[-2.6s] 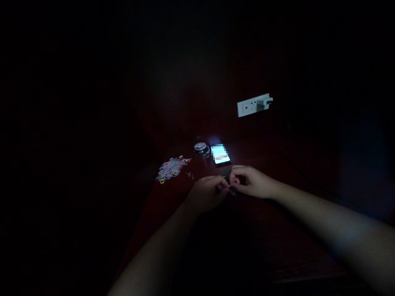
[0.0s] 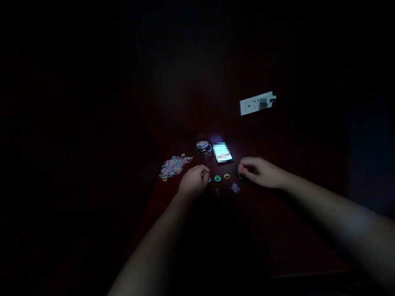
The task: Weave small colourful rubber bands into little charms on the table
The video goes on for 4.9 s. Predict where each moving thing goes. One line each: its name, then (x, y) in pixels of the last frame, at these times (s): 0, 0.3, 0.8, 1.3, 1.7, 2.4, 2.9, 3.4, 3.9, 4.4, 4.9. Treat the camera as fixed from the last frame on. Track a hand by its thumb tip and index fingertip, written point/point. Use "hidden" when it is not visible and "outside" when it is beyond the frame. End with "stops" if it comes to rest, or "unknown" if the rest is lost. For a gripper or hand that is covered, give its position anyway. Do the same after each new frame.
small green rubber band: (240, 173) (252, 171) (254, 177) hidden hidden hidden hidden hidden hidden hidden hidden
small green rubber band: hidden hidden hidden hidden hidden hidden hidden hidden (195, 174) (200, 170) (233, 178)
left hand: (207, 175)/(208, 174) (189, 175)/(193, 170) (190, 174)/(194, 173) (190, 172)/(193, 170) (191, 171)/(193, 170) (190, 172)/(192, 170) (189, 175)/(196, 169) (194, 174)/(195, 175) (192, 175)/(193, 176) (197, 170)/(197, 173) (229, 178)/(229, 179)
right hand: (242, 173)/(244, 176) (254, 171)/(255, 172) (257, 177)/(256, 179) (257, 171)/(254, 174) (253, 169)/(251, 171) (251, 167)/(249, 169) (251, 167)/(249, 170) (250, 168)/(248, 171) (250, 169)/(247, 172) (246, 173)/(244, 176) (233, 182)/(232, 182)

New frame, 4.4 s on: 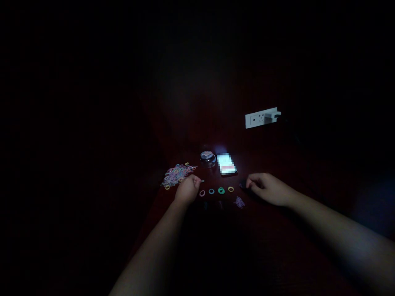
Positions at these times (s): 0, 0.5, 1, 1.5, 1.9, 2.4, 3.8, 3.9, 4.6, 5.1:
small green rubber band: (202, 181) (236, 191) (235, 193) (235, 194) (235, 196) (236, 195) (236, 190) (238, 190) (259, 188) (260, 187)
left hand: (200, 181)/(200, 183) (233, 192)/(232, 192) (235, 194)/(233, 194) (233, 195)/(233, 196) (233, 197)/(233, 197) (234, 198)/(231, 198) (230, 195)/(227, 196) (230, 195)/(228, 195) (198, 182)/(198, 184) (196, 182)/(197, 184)
right hand: (250, 187)/(248, 190) (236, 196)/(235, 196) (237, 194)/(239, 198) (237, 195)/(239, 199) (238, 195)/(240, 199) (239, 193)/(238, 197) (241, 189)/(243, 195) (242, 187)/(242, 192) (262, 189)/(260, 191) (261, 188)/(263, 189)

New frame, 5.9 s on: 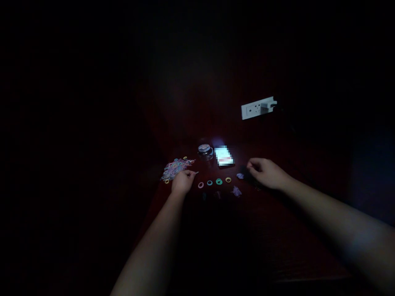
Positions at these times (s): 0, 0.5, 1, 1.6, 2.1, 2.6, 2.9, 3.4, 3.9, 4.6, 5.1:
small green rubber band: (197, 173) (203, 171) (227, 180) (229, 181) (231, 180) (233, 178) (239, 175) (251, 175) (255, 180) hidden hidden
small green rubber band: hidden hidden hidden hidden hidden hidden hidden (196, 176) (196, 176) (205, 170) (230, 180)
left hand: (195, 174)/(195, 175) (201, 173)/(201, 173) (223, 180)/(224, 179) (226, 182)/(227, 181) (226, 182)/(228, 183) (223, 179)/(224, 181) (197, 171)/(199, 173) (194, 179)/(194, 178) (194, 178)/(194, 179) (201, 170)/(201, 173) (225, 180)/(226, 181)
right hand: (249, 169)/(249, 173) (243, 173)/(243, 174) (232, 183)/(231, 181) (234, 181)/(234, 183) (236, 179)/(234, 182) (238, 178)/(236, 180) (242, 174)/(239, 176) (253, 174)/(250, 177) (258, 180)/(255, 182) (253, 170)/(248, 172) (234, 181)/(234, 183)

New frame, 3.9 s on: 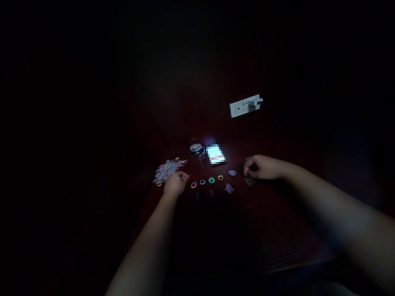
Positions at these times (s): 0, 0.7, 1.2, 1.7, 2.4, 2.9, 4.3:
small green rubber band: (189, 176) (198, 169) (222, 177) stops
left hand: (187, 178)/(188, 179) (193, 170)/(194, 172) (218, 178)/(219, 179) (221, 182)/(222, 181) (220, 182)/(221, 182) stops
right hand: (249, 175)/(246, 177) (244, 165)/(239, 168) (226, 178)/(226, 180) (227, 178)/(227, 181) (228, 182)/(227, 182) (229, 181)/(229, 183) (228, 178)/(229, 180)

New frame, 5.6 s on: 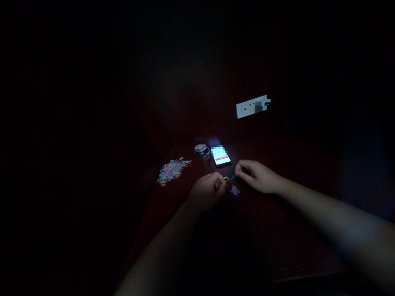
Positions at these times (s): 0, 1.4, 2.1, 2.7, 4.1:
left hand: (224, 185)/(223, 187) (185, 175)/(184, 174) unknown
right hand: (237, 173)/(239, 176) (252, 168)/(246, 167) (243, 174)/(239, 175) (243, 172)/(240, 175) (234, 182)/(234, 186)

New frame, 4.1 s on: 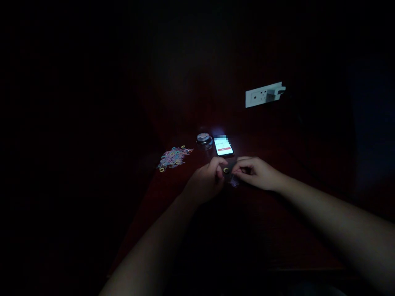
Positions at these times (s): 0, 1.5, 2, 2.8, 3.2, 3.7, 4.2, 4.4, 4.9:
small purple rubber band: (225, 167) (229, 174) (229, 175) (230, 178) (229, 176) stops
left hand: (221, 179)/(227, 165) (227, 180)/(228, 176) (227, 181)/(226, 177) stops

